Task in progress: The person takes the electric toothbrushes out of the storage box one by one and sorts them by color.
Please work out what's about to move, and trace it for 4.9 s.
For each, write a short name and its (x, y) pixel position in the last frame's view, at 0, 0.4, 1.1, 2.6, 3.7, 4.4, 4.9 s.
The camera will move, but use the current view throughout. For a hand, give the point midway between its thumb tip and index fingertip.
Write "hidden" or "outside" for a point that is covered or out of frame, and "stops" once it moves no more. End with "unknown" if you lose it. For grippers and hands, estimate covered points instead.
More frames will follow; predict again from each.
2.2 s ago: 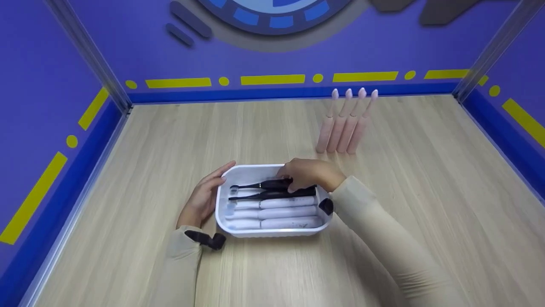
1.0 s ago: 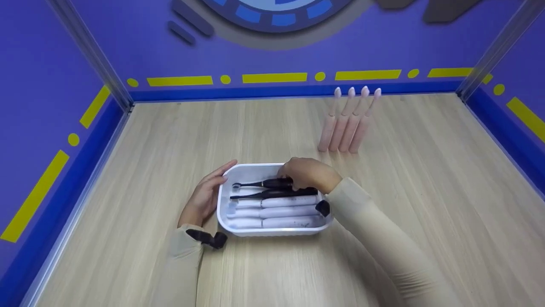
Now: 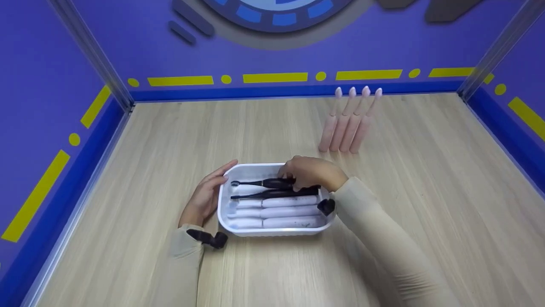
black electric toothbrush with gold ring: (274, 183) (275, 181) (278, 177) (296, 147) (328, 131) (334, 134) (333, 139)
right hand: (292, 188) (293, 187) (294, 183) (307, 160) (331, 146) (336, 149) (335, 152)

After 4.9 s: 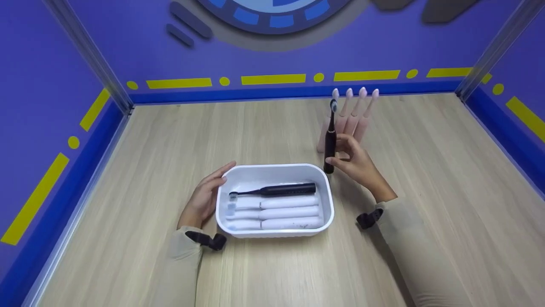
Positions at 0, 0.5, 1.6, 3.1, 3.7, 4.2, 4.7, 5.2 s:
right hand: (332, 153) (333, 157) (334, 160) (340, 156) (348, 154) (345, 156) (331, 160) (321, 162)

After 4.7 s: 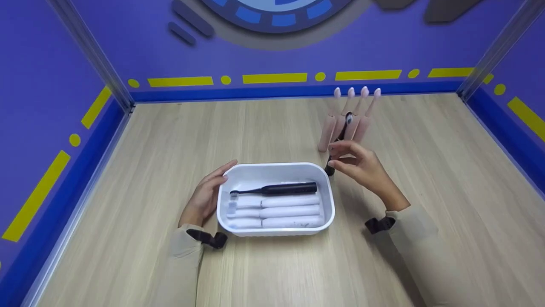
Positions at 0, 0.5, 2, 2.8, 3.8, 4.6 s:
right hand: (333, 159) (322, 161) (289, 172) (279, 182) (283, 193) (287, 196)

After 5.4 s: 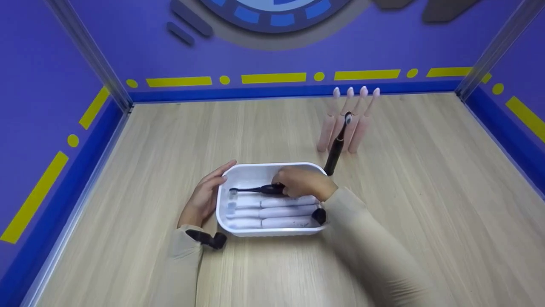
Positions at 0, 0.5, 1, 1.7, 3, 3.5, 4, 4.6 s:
black electric toothbrush: (272, 189) (271, 187) (271, 184) (276, 175) (303, 154) (323, 148) (339, 148) (352, 143)
right hand: (287, 195) (285, 193) (284, 190) (286, 179) (313, 162) (330, 159) (343, 158) (355, 154)

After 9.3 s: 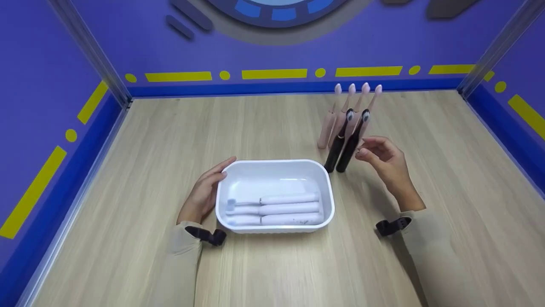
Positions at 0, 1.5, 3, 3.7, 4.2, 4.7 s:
right hand: (364, 151) (321, 168) (291, 187) (283, 193) (281, 198) (282, 202)

